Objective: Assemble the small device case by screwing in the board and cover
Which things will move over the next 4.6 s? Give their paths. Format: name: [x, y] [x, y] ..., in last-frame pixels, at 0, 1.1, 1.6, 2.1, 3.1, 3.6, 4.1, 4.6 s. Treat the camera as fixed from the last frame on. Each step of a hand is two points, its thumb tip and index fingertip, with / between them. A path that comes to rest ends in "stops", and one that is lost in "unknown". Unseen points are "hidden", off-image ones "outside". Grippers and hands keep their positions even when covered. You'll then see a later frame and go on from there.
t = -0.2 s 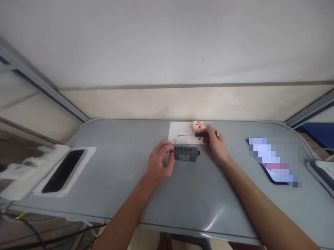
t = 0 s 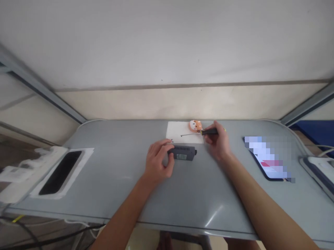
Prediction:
black and yellow screwdriver: [206, 133] [213, 137] [204, 130] [192, 137] [209, 133] [201, 139] stops
dark gray case cover: [183, 149] [187, 149] [191, 152] [189, 151] [191, 162] [187, 157] stops
dark case base with green circuit board: [182, 155] [190, 154] [191, 156] [188, 159] [189, 156] [187, 155] stops
left hand: [171, 154]/[174, 149] [186, 154]/[192, 154] [188, 156]/[197, 156] [180, 160]/[183, 154] [182, 157]/[182, 155] [169, 148]/[175, 147] [171, 154]/[177, 152] [172, 154]/[178, 151]
right hand: [214, 121]/[209, 131] [217, 125]/[217, 130] [212, 121]/[206, 128] [195, 131]/[191, 137] [217, 123]/[214, 130] [206, 130]/[205, 136] stops

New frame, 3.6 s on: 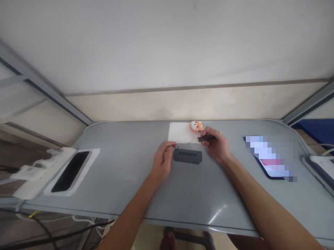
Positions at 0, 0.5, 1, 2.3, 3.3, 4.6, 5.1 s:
black and yellow screwdriver: [201, 139] [201, 140] [201, 139] [213, 137] [220, 133] [210, 160] [212, 161]
left hand: [171, 148]/[177, 147] [173, 153]/[179, 152] [174, 153]/[179, 151] [185, 153]/[187, 147] [174, 152]/[176, 145] [174, 146]/[179, 144] [176, 150]/[178, 145]
right hand: [206, 130]/[205, 136] [206, 133]/[205, 137] [205, 131]/[204, 136] [219, 126]/[219, 131] [226, 124]/[223, 129] [199, 157]/[214, 165] [204, 152]/[215, 165]

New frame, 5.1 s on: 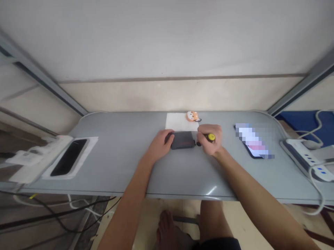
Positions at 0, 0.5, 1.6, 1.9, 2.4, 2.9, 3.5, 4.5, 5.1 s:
black and yellow screwdriver: [205, 140] [206, 137] [192, 140] [194, 139] [193, 139] [194, 139] [198, 140] [209, 138] [208, 140]
left hand: [172, 136]/[174, 132] [175, 138]/[177, 132] [166, 134]/[169, 133] [165, 134]/[168, 133] [162, 135]/[164, 136] [165, 137]/[168, 133] [167, 141]/[172, 136] [171, 125]/[172, 127] [186, 136]/[189, 137]
right hand: [198, 133]/[207, 144] [202, 128]/[207, 138] [187, 133]/[189, 145] [190, 132]/[191, 143] [191, 130]/[189, 141] [189, 131]/[190, 142] [198, 130]/[195, 141] [207, 129]/[207, 139] [207, 130]/[208, 143]

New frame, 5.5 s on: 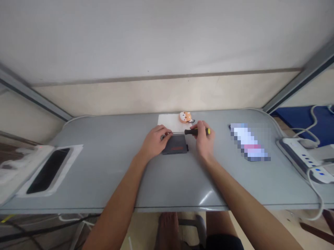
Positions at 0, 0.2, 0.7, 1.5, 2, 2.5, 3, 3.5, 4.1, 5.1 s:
black and yellow screwdriver: [192, 132] [193, 131] [193, 131] [193, 133] [204, 130] [196, 135] [198, 135] [201, 136] [200, 137] [200, 134]
dark gray case cover: [175, 144] [175, 144] [175, 144] [175, 144] [175, 145] [169, 150] [170, 150] [173, 147] [171, 147] [169, 148]
dark case base with green circuit board: [176, 145] [176, 145] [176, 145] [176, 145] [175, 147] [168, 153] [169, 153] [172, 151] [171, 151] [169, 151]
left hand: [171, 134]/[173, 135] [166, 130]/[168, 132] [159, 127]/[162, 127] [158, 131]/[163, 128] [170, 141]/[173, 137] [168, 135]/[175, 137] [176, 140]/[177, 139] [170, 138]/[173, 139] [164, 136]/[167, 138] [164, 141]/[167, 140]
right hand: [199, 122]/[193, 130] [200, 122]/[193, 130] [201, 121]/[194, 129] [198, 125]/[193, 132] [215, 120]/[206, 127] [201, 124]/[197, 135] [203, 122]/[198, 132] [206, 122]/[201, 133] stops

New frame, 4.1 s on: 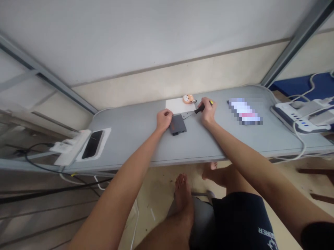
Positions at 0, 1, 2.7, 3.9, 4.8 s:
black and yellow screwdriver: [199, 110] [200, 108] [197, 105] [197, 105] [206, 109]
dark gray case cover: [177, 124] [176, 125] [179, 131] [181, 133] [190, 126]
dark case base with green circuit board: [177, 127] [176, 128] [180, 132] [182, 134] [189, 128]
left hand: [171, 114]/[173, 116] [171, 119]/[173, 117] [172, 121]/[174, 122] [170, 109]/[172, 110] [188, 129]/[193, 114]
right hand: [203, 96]/[200, 107] [205, 99]/[200, 106] [202, 95]/[198, 104] [201, 97]/[199, 103] [202, 99]/[206, 109]

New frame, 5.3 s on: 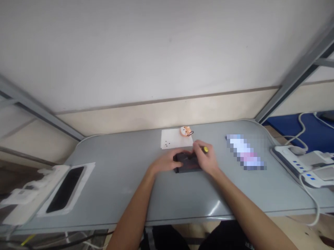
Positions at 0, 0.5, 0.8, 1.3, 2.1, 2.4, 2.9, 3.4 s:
black and yellow screwdriver: [201, 152] [197, 154] [198, 153] [205, 151] [199, 155] [191, 149] [179, 144] [184, 143]
dark gray case cover: [189, 162] [191, 161] [193, 161] [197, 159] [193, 160] stops
left hand: [182, 165]/[191, 153] [175, 167]/[186, 156] [169, 163]/[178, 159] [169, 161]/[178, 160] [181, 171]/[187, 162] [180, 170]/[181, 163] [177, 168]/[176, 162] [179, 167]/[178, 162]
right hand: [194, 143]/[195, 155] [192, 145]/[194, 156] [195, 143]/[196, 154] [204, 141]/[204, 151] [197, 144]/[198, 156] [186, 145]/[191, 143] [183, 137]/[178, 140] [190, 129]/[184, 137]

